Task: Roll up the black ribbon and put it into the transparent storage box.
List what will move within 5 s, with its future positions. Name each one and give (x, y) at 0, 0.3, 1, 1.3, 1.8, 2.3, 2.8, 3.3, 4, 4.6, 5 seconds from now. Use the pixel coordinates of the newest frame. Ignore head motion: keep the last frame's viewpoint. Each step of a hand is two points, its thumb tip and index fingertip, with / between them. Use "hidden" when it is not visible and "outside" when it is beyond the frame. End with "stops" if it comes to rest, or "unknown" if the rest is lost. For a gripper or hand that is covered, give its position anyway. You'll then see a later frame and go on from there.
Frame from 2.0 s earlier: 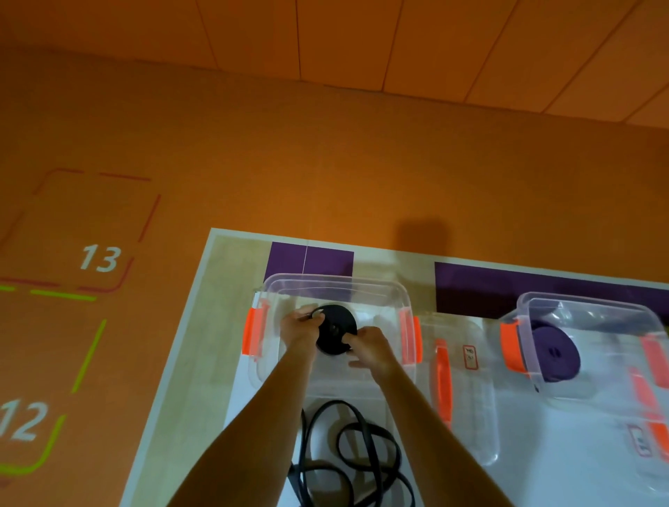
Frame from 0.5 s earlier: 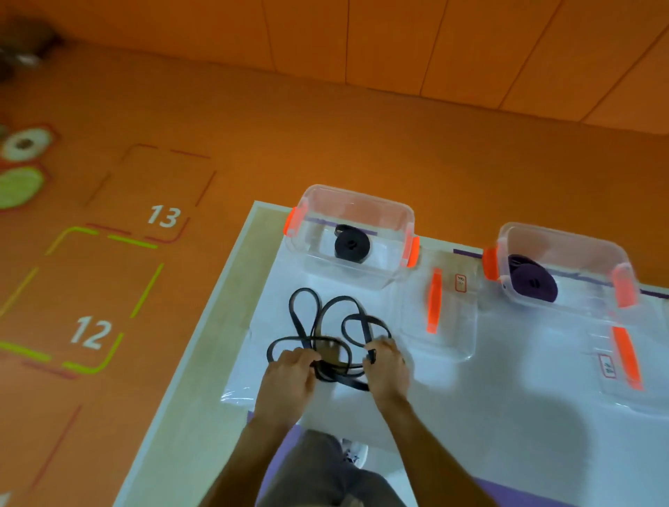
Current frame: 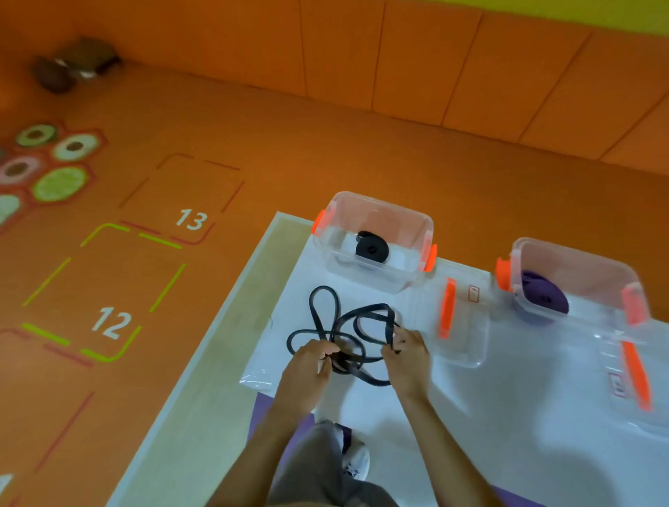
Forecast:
long black ribbon: (345, 337) (361, 338) (355, 334) (360, 332) (366, 334) (353, 338) (349, 329) (347, 318) (349, 313) stops
left hand: (324, 361)/(337, 350) (374, 345)/(385, 326) (404, 300)/(406, 278) (418, 293)/(420, 278) (401, 263)/(401, 252) (374, 283)/(379, 270) (357, 274)/(355, 263) (360, 268)/(360, 248) (368, 261)/(381, 240) (367, 263)/(374, 244) (363, 260)/(369, 250)
right hand: (390, 350)/(389, 332) (393, 333)/(401, 309) (403, 299)/(407, 288) (424, 281)/(430, 279) (415, 257)/(406, 271) (385, 271)/(381, 284) (371, 272)/(368, 274) (366, 271)/(370, 263) (377, 266)/(384, 257) (380, 258)/(385, 249) (372, 265)/(376, 247)

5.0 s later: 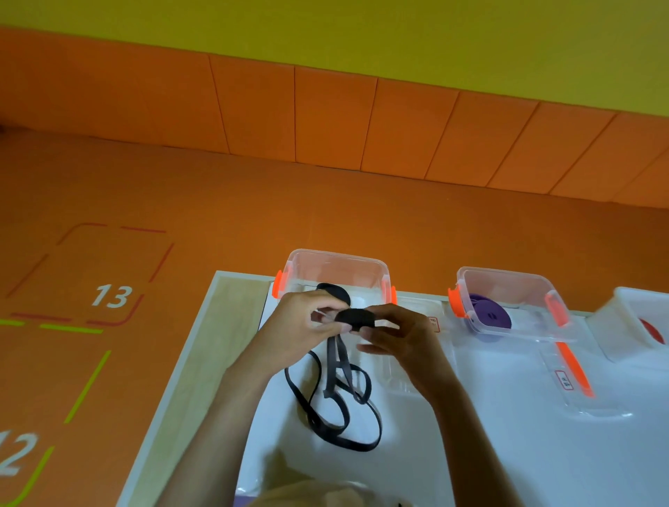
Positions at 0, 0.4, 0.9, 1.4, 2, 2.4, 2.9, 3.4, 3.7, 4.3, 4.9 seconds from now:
long black ribbon: (340, 376) (340, 380) (339, 380) (349, 379) (342, 373) (341, 371) (338, 364) (336, 352) (338, 350) (344, 349) (346, 349)
left hand: (348, 326)/(351, 315) (351, 328)/(353, 318) (347, 345)/(349, 328) (355, 337)/(358, 319) (343, 338)/(344, 324) (340, 341)/(344, 322) (334, 348)/(337, 332) (332, 339)/(329, 321) (335, 341)/(335, 326) (337, 351)/(333, 335) (339, 354)/(340, 339)
right hand: (361, 330)/(360, 311) (360, 335)/(362, 324) (357, 349)/(364, 336) (367, 338)/(371, 331) (357, 345)/(360, 336) (350, 351)/(356, 339) (344, 350)/(350, 332) (353, 338)/(359, 336) (344, 345)/(347, 326) (353, 341)/(359, 331) (350, 345)/(353, 334)

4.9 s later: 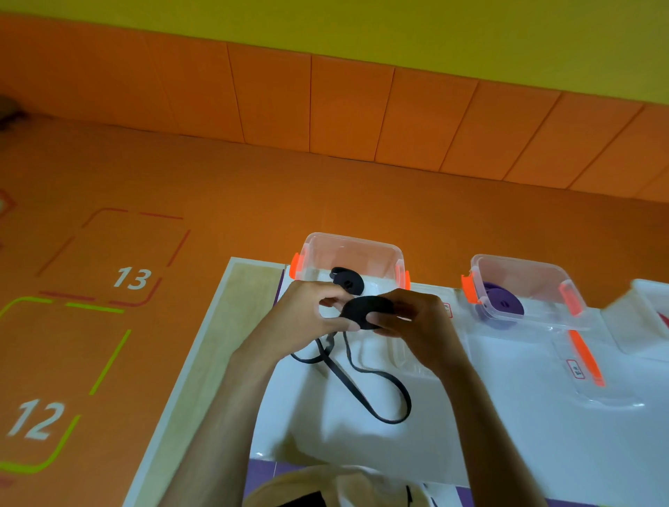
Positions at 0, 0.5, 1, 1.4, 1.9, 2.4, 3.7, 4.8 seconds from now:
long black ribbon: (365, 319) (367, 309) (371, 317) (373, 314) (369, 324) (377, 322) (370, 282) (378, 280)
left hand: (358, 324)/(359, 309) (357, 305)/(360, 284) (364, 307)/(365, 294) (364, 313)/(363, 297) (356, 322)/(358, 310) (358, 307)/(368, 298) (359, 269)/(361, 247) (371, 279)/(364, 253)
right hand: (369, 316)/(372, 305) (382, 301)/(386, 293) (381, 308)/(381, 299) (394, 294)/(385, 288) (379, 318)/(381, 301) (385, 308)/(383, 294) (388, 275)/(387, 265) (404, 278)/(398, 266)

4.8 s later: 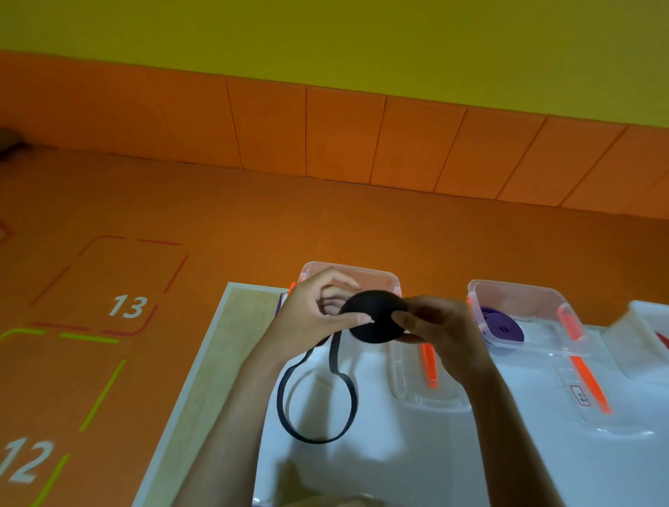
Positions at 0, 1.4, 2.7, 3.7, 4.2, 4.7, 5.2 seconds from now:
long black ribbon: (373, 319) (368, 333) (374, 326) (364, 343) (364, 338) (358, 346) (355, 332)
left hand: (366, 319)/(358, 292) (363, 333)/(358, 307) (358, 327)/(355, 313) (350, 339)/(354, 326) (349, 331)/(352, 314) (346, 341)/(351, 324) (335, 325)/(337, 297)
right hand: (399, 316)/(393, 304) (375, 336)/(370, 322) (385, 329)/(385, 323) (364, 338)/(365, 317) (370, 334)/(372, 320) (361, 343)/(363, 324) (367, 330)/(368, 316)

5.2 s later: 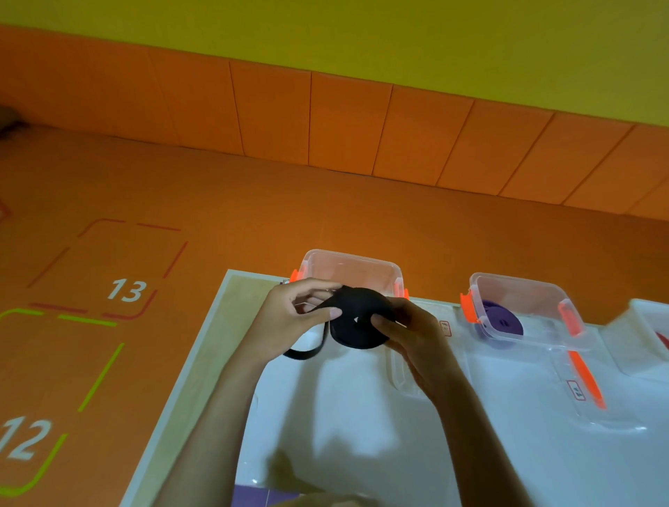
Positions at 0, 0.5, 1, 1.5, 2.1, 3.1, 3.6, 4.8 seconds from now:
long black ribbon: (359, 318) (375, 321) (379, 333) (382, 320) (368, 338) (355, 301) (349, 306) (346, 300)
left hand: (339, 310)/(342, 282) (355, 320)/(355, 286) (360, 322)/(355, 306) (360, 321)/(350, 311) (350, 322)/(344, 313) (338, 286)/(334, 280) (337, 287)/(336, 278) (338, 285)/(342, 278)
right hand: (372, 317)/(372, 303) (387, 315)/(390, 296) (394, 308)/(386, 311) (403, 306)/(396, 310) (384, 325)/(383, 315) (370, 288)/(382, 283) (364, 297)/(373, 291) (378, 295)/(375, 286)

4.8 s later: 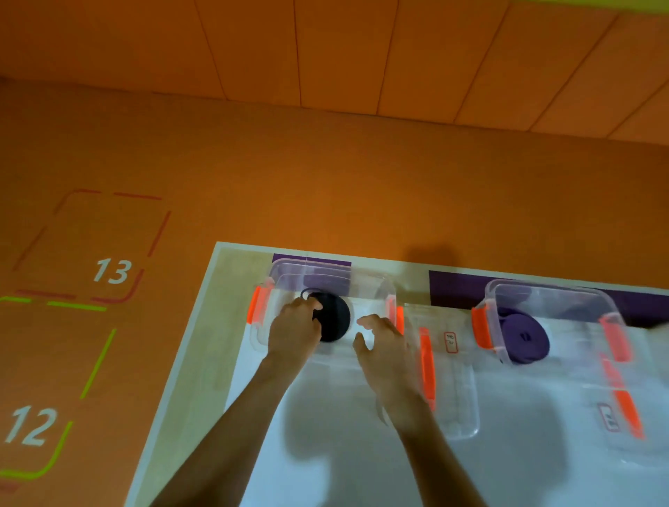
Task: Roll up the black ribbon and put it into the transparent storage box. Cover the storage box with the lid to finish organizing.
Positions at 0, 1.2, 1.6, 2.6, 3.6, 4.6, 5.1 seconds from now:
clear lid with orange handle: (431, 371) (432, 380) (442, 435) (327, 312) (328, 310) (322, 315) (339, 320)
left hand: (311, 312)/(317, 299) (344, 377)/(352, 364) (342, 376)/(353, 358) (260, 327)/(251, 309) (268, 315)/(256, 305) (272, 321)/(263, 298) (449, 390)/(451, 373)
right hand: (360, 333)/(357, 318) (428, 391)/(437, 382) (437, 449)/(446, 441) (342, 324)/(336, 309) (388, 313)/(392, 320) (394, 324)/(405, 310) (528, 418)/(521, 402)

